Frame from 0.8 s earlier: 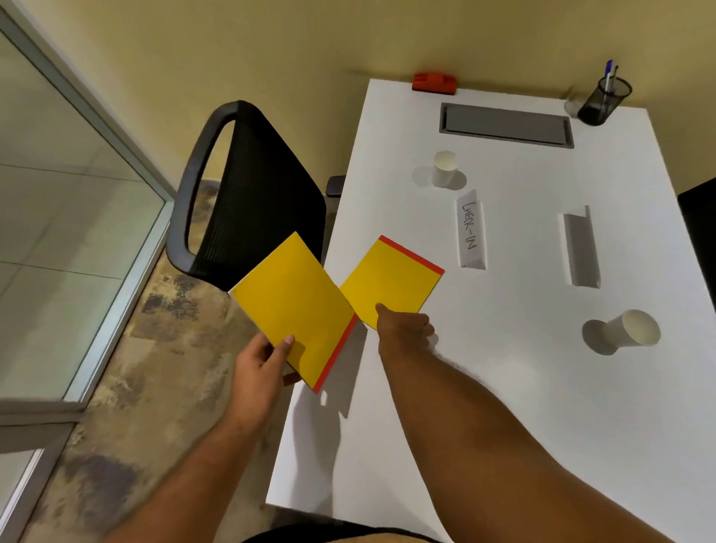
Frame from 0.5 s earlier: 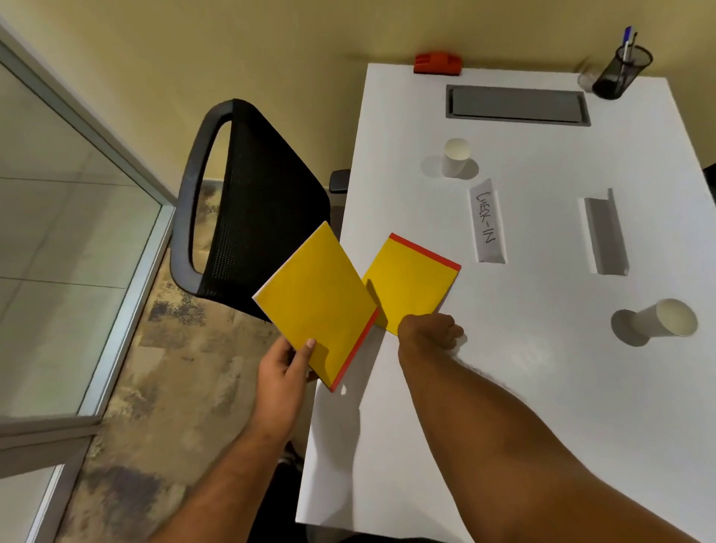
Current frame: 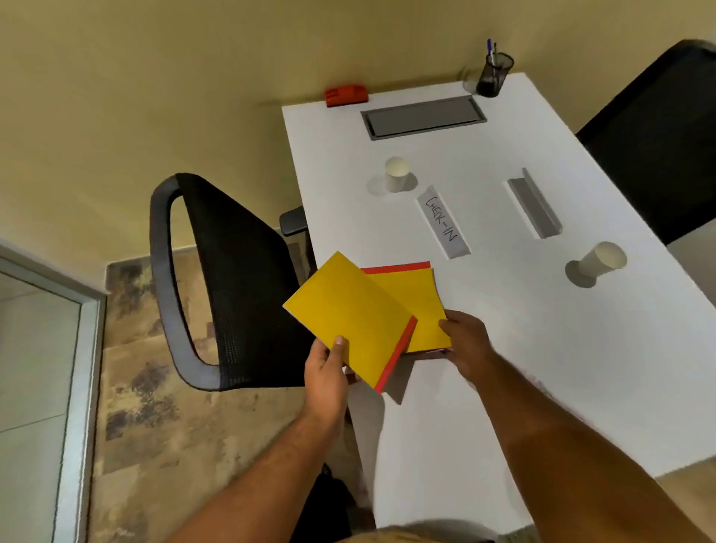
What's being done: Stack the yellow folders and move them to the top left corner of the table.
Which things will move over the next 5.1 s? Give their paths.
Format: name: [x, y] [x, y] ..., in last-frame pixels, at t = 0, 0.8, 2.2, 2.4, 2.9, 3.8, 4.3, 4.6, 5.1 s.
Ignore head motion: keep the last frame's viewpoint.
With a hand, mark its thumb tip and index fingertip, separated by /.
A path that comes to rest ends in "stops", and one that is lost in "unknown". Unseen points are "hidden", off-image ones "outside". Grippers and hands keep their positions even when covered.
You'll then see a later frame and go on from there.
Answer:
yellow folder with red spine: [351, 317] [359, 324] [217, 257] [222, 246] [233, 190] [211, 101] hidden hidden hidden
yellow folder with red spine: [409, 300] [490, 347] [285, 241] [262, 228] [241, 175] [217, 92] [273, 72] [302, 76] [334, 73]
left hand: [337, 337]/[342, 325] [331, 342]/[342, 334] [201, 206]/[227, 220] [207, 221]/[224, 216] [216, 170]/[229, 160] [202, 71]/[221, 72] [259, 53]/[276, 49] [298, 50]/[308, 48] [325, 56]/[337, 56]
right hand: [443, 325]/[442, 317] [519, 392]/[535, 366] [315, 307]/[316, 263] [297, 302]/[299, 252] [259, 207]/[283, 190] [221, 113]/[254, 103] [286, 92]/[305, 102] [300, 109]/[310, 112] [325, 105]/[333, 101]

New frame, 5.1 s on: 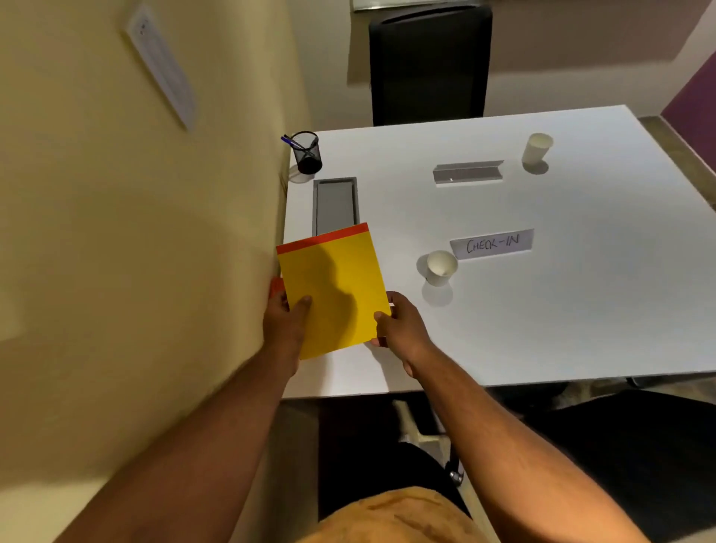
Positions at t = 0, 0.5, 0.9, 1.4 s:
yellow folder with red spine: [333, 290] [325, 228] [317, 211] [307, 220]
left hand: [307, 293]/[293, 281] [299, 268]/[291, 262] [293, 244]/[288, 238] [289, 250]/[289, 244]
right hand: [382, 314]/[375, 302] [359, 253]/[354, 242] [344, 227]/[346, 221] [332, 242]/[331, 237]

